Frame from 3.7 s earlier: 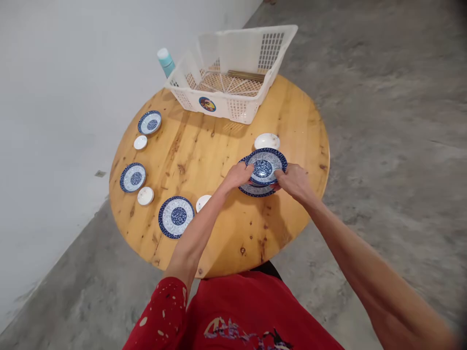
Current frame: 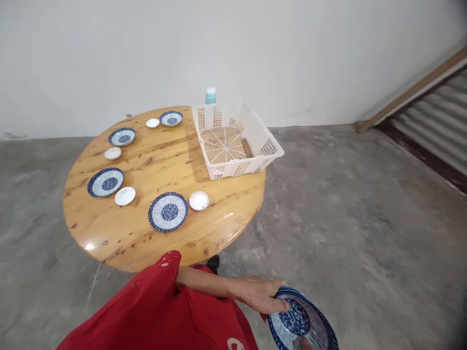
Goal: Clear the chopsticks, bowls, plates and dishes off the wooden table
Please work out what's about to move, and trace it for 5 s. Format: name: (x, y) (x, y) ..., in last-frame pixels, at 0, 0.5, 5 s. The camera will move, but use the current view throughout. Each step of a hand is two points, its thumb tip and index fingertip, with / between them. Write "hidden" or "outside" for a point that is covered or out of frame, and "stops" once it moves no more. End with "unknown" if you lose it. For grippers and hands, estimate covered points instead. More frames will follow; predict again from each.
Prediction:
stack of blue patterned bowls: (301, 323) (308, 234) (223, 136)
left hand: (291, 314)/(286, 294) (299, 230)/(283, 221) (225, 279)/(224, 270)

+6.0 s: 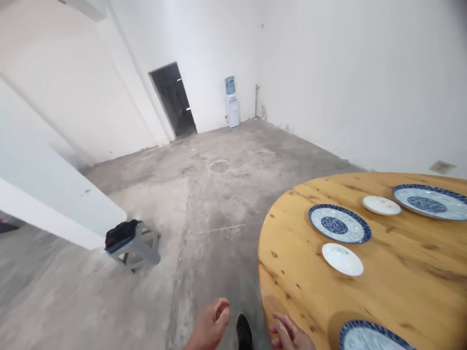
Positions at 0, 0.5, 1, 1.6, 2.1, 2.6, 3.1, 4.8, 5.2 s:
left hand: (229, 309)/(231, 310) (225, 246)/(225, 250) (221, 186)/(222, 192) (243, 164)/(242, 172) (256, 153)/(253, 160) (298, 138)/(296, 144) (340, 144)/(336, 151) outside outside

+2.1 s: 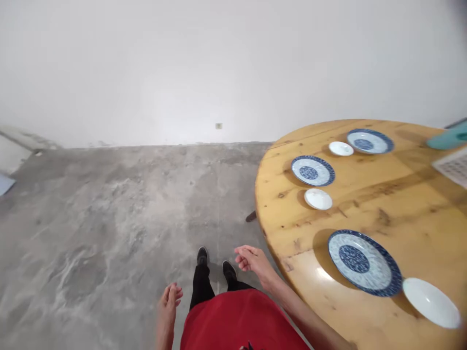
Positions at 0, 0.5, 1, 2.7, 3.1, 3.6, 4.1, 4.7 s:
blue and white patterned plate: (369, 142) (369, 142) (369, 142) (381, 134) (369, 129) (320, 161) (316, 166) (316, 165)
left hand: (175, 282)/(176, 285) (187, 195)/(188, 199) (233, 174)/(232, 180) (362, 126)/(360, 129) (349, 118)/(341, 120) (312, 145)/(305, 145) (311, 151)/(303, 149) (317, 149)/(309, 151)
right hand: (238, 251)/(235, 253) (233, 232)/(231, 235) (258, 185)/(255, 192) (285, 170)/(278, 178) (318, 164)/(309, 173) (321, 162)/(306, 169) (311, 170)/(299, 175) (311, 172)/(303, 174)

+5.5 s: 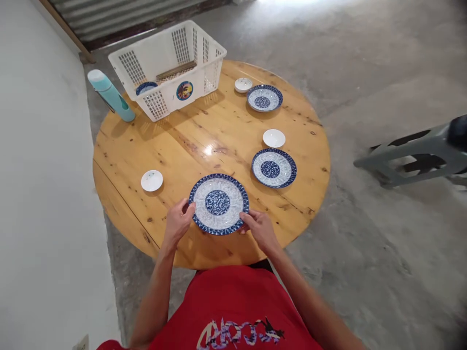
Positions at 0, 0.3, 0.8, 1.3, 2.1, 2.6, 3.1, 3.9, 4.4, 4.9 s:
blue and white patterned plate: (219, 204) (275, 176) (283, 167) (279, 166) (275, 169) (287, 182) (339, 213) (408, 173) (430, 135) (363, 95)
left hand: (195, 203)/(189, 213) (247, 179)/(242, 188) (258, 170)/(259, 177) (259, 170)/(253, 173) (258, 169)/(253, 172) (266, 185)/(263, 188) (308, 208)/(305, 209) (379, 170)/(371, 173) (399, 141)/(389, 146) (346, 105)/(342, 109)
right hand: (239, 213)/(240, 221) (297, 184)/(298, 193) (303, 170)/(301, 177) (298, 170)/(305, 177) (291, 170)/(295, 175) (304, 181)/(311, 189) (366, 216)/(370, 227) (432, 175)/(422, 189) unknown

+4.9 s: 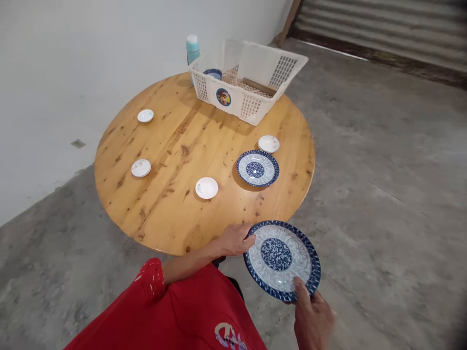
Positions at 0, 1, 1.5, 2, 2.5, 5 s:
blue and white patterned plate: (281, 260) (263, 168) (264, 167) (263, 170) (262, 170) (380, 141)
left hand: (254, 236)/(253, 238) (242, 168)/(241, 170) (243, 168)/(239, 168) (243, 171)/(240, 171) (243, 171)/(239, 169) (365, 138)/(348, 142)
right hand: (297, 276)/(292, 288) (278, 172)/(282, 180) (278, 169)/(280, 171) (275, 173)/(279, 175) (275, 174)/(278, 177) (400, 133)/(387, 146)

